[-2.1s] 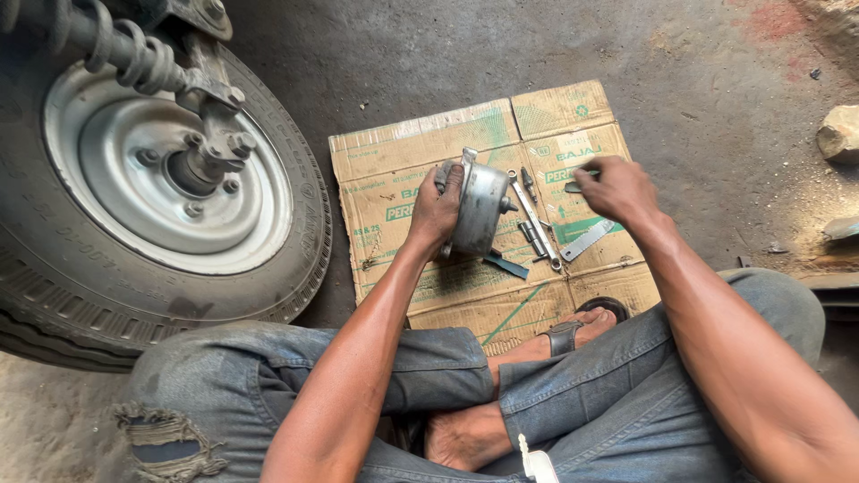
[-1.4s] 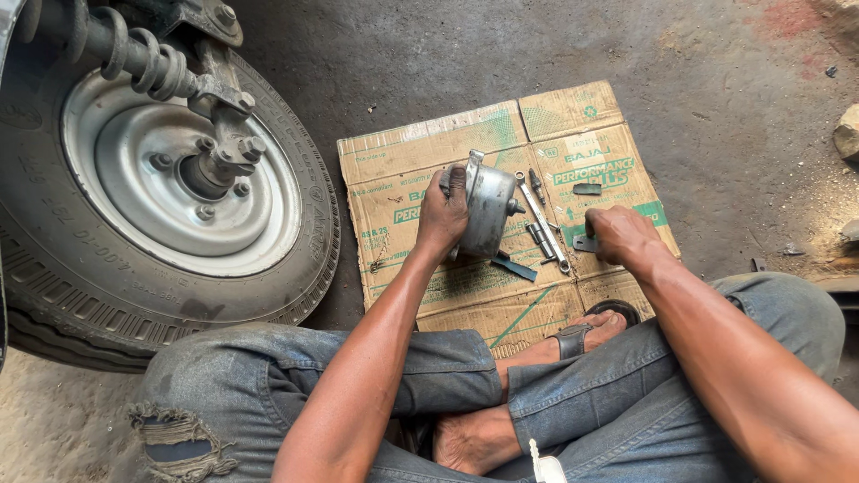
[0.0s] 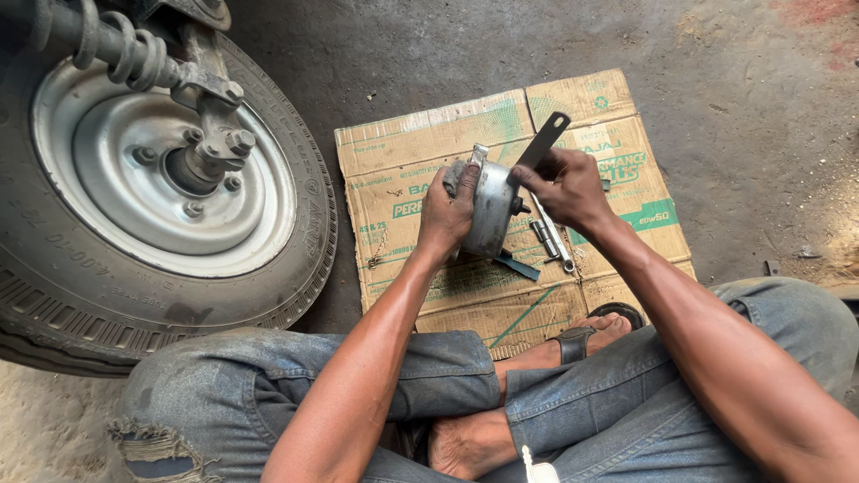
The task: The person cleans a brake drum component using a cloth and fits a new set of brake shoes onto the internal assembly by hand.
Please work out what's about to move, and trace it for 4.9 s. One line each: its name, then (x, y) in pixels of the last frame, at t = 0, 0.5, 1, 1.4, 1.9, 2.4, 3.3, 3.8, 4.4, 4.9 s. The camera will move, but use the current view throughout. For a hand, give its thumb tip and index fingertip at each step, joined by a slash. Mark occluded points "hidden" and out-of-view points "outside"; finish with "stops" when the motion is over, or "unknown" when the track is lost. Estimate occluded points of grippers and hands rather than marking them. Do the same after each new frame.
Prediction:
cast metal housing cover: (460, 177) (460, 172) (463, 170) (463, 171) (463, 169) (463, 168) (473, 177) (474, 175) stops
flat hacksaw blade piece: (538, 148) (531, 154) (531, 154) (511, 168) (520, 157) (507, 180) (524, 132) (515, 138) (520, 136) (503, 149)
left hand: (475, 171)/(469, 188) (475, 162)/(472, 177) (478, 161)/(472, 175) (474, 160)/(472, 169) (477, 161)/(472, 171) (473, 159)/(472, 166) (472, 161)/(485, 179) (473, 159)/(489, 176) stops
right hand: (514, 178)/(519, 181) (514, 177)/(518, 177) (513, 173)/(516, 174) (500, 182)/(505, 178) (498, 183)/(502, 179) (497, 192)/(498, 187) (500, 162)/(505, 164) (499, 166)/(509, 165) (493, 169)/(501, 164) (492, 172)/(498, 165)

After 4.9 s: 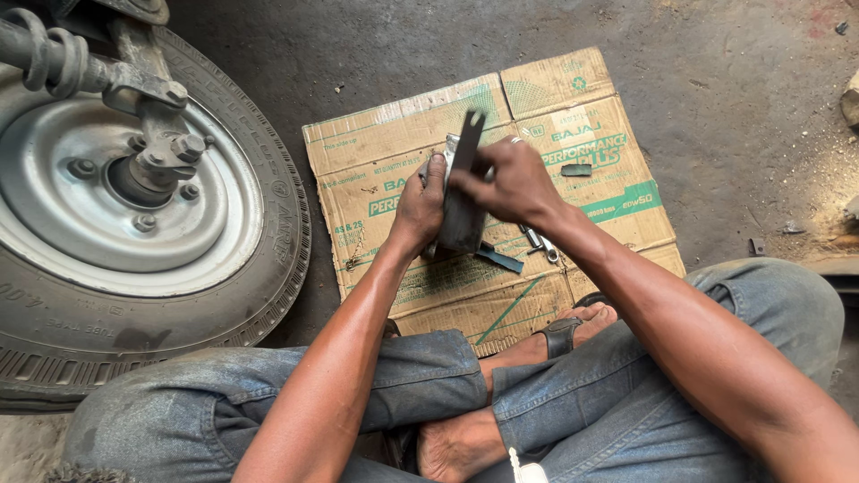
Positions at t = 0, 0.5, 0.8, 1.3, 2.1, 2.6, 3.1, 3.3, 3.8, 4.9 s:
cast metal housing cover: (444, 172) (445, 167) (447, 189) (450, 195) (445, 193) (445, 193) stops
flat hacksaw blade piece: (466, 148) (466, 152) (474, 148) (482, 155) (479, 162) (478, 158) (478, 159) (469, 172) (473, 170) (495, 134)
left hand: (439, 156)/(459, 181) (438, 156)/(459, 175) (447, 156)/(456, 181) (450, 159)/(451, 198) (445, 157)/(452, 196) (445, 156)/(449, 197) (446, 158)/(450, 202) (446, 158)/(452, 198) (446, 157)/(451, 202) (451, 164)/(446, 212)
right hand: (456, 172)/(463, 164) (456, 174)/(463, 166) (460, 173)/(469, 167) (467, 176)/(476, 170) (462, 182)/(469, 175) (464, 175)/(470, 173) (460, 177)/(473, 180) (458, 192)/(463, 189) (458, 189)/(467, 182) (467, 163)/(476, 168)

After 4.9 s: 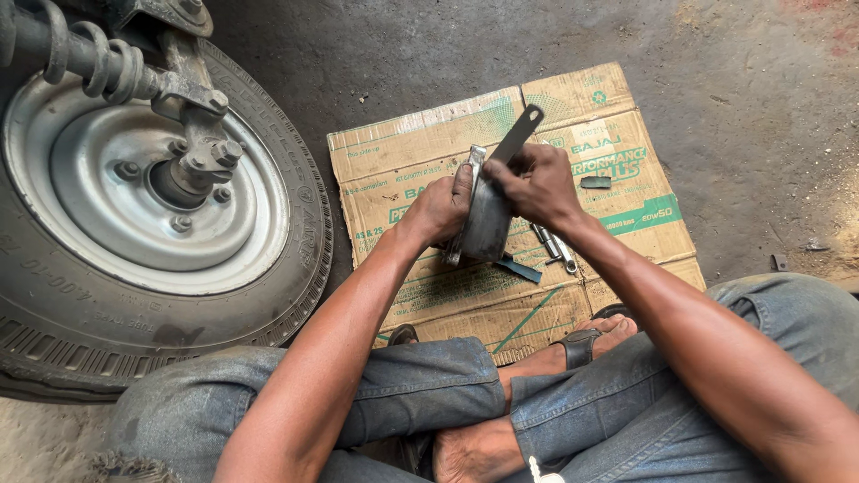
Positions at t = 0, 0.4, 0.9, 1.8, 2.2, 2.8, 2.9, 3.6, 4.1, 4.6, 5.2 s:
flat hacksaw blade piece: (514, 140) (497, 158) (503, 145) (509, 141) (507, 145) (498, 147) (505, 143) (511, 134) (515, 131) (491, 153) (508, 133)
left hand: (469, 168)/(462, 215) (470, 166)/(463, 210) (468, 164)/(462, 208) (469, 165)/(465, 210) (469, 167)/(462, 213) (468, 164)/(463, 205) (464, 165)/(462, 211) (469, 167)/(459, 214) (469, 168)/(464, 215) (465, 165)/(463, 202) (441, 170)/(453, 215)
right hand: (486, 168)/(494, 173) (481, 182)/(492, 183) (481, 175)/(493, 177) (485, 176)/(497, 180) (484, 173)/(494, 178) (479, 181)/(487, 180) (486, 165)/(492, 172) (486, 164)/(496, 171) (485, 167)/(492, 177) (476, 185)/(489, 182) (487, 156)/(490, 163)

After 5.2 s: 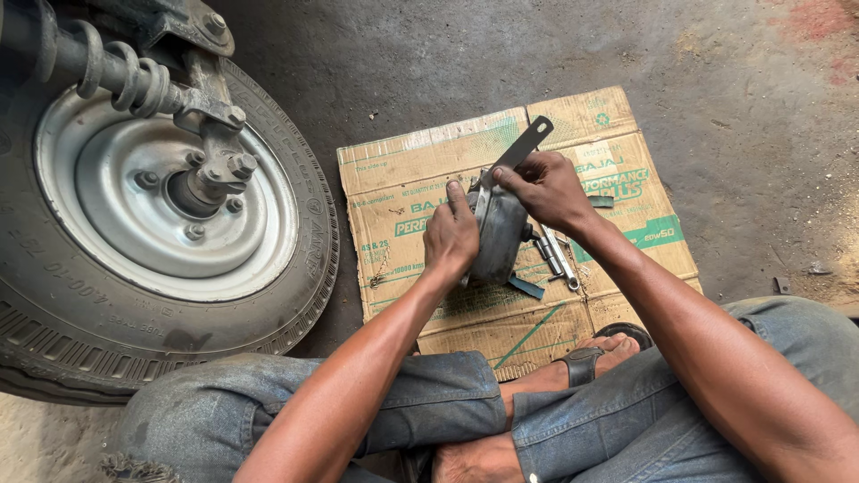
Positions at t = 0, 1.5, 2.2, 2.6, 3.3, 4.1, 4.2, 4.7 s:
flat hacksaw blade piece: (519, 150) (512, 155) (502, 166) (512, 162) (530, 150) stops
left hand: (453, 184)/(464, 228) (455, 167)/(460, 204) (457, 167)/(462, 209) (457, 169)/(461, 212) stops
right hand: (499, 172)/(501, 178) (491, 180)/(492, 183) (484, 190)/(491, 189) (490, 183)/(497, 186) (513, 168)/(512, 172) stops

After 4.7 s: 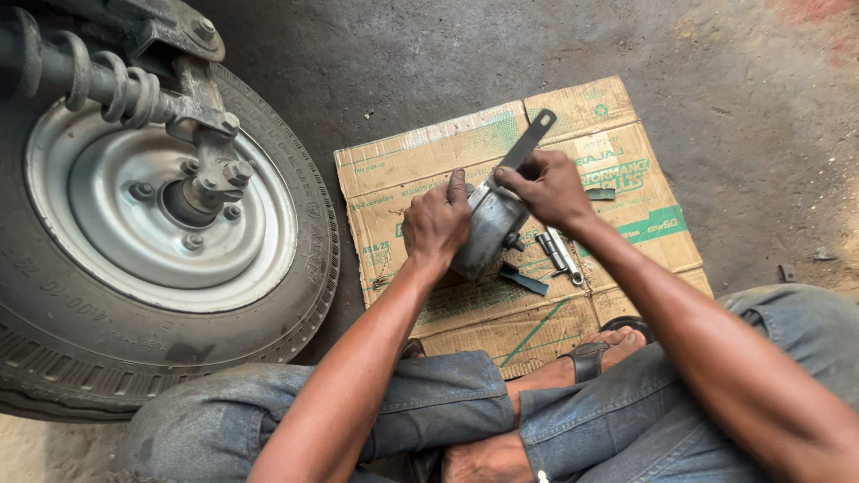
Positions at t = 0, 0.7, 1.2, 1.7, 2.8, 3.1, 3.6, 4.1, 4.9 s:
round grey metal drum housing: (489, 235) (486, 236) (485, 236) (485, 238) (475, 243) (477, 240) (478, 242) (477, 242) (474, 247)
flat hacksaw blade piece: (525, 144) (525, 149) (524, 148) (515, 154) (521, 169) (533, 163) (529, 162) (531, 160) (502, 164)
left hand: (456, 171)/(461, 210) (456, 172)/(462, 212) (458, 173)/(462, 213) (460, 173)/(462, 213) (473, 169)/(468, 202) (478, 168)/(472, 196) (478, 167)/(475, 208) stops
right hand: (508, 166)/(509, 174) (499, 176)/(499, 182) (499, 174)/(498, 180) (497, 177)/(496, 182) (496, 194)/(498, 208) (504, 183)/(502, 200) (501, 185)/(502, 201) (503, 181)/(502, 198) (491, 195)/(491, 205)

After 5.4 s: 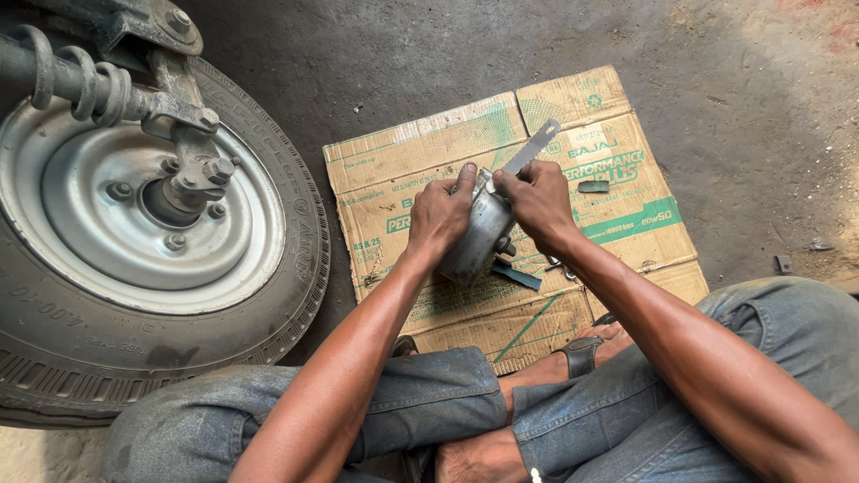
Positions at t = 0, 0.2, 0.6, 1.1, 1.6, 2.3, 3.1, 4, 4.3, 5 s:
cast metal housing cover: (478, 185) (479, 186) (479, 185) (479, 184) (478, 183) (479, 183) (478, 182) (489, 195) (490, 193) (498, 132)
flat hacksaw blade piece: (529, 150) (527, 151) (529, 150) (526, 151) (524, 150) (525, 150) (542, 150) (565, 129) (568, 128) (523, 236)
left hand: (471, 165)/(469, 214) (472, 166)/(474, 210) (470, 165)/(474, 208) (470, 165)/(473, 210) (470, 163)/(472, 207) (470, 166)/(466, 216) (468, 164)/(468, 195) (482, 176)/(465, 212) (482, 175)/(470, 208) (478, 113)/(471, 125)
right hand: (496, 178)/(496, 195) (496, 180)/(494, 194) (499, 176)/(499, 192) (497, 176)/(497, 194) (494, 178)/(495, 197) (497, 176)/(494, 190) (512, 162)/(511, 179) (525, 153)/(520, 176) (525, 151)/(520, 170) (512, 153)/(500, 158)

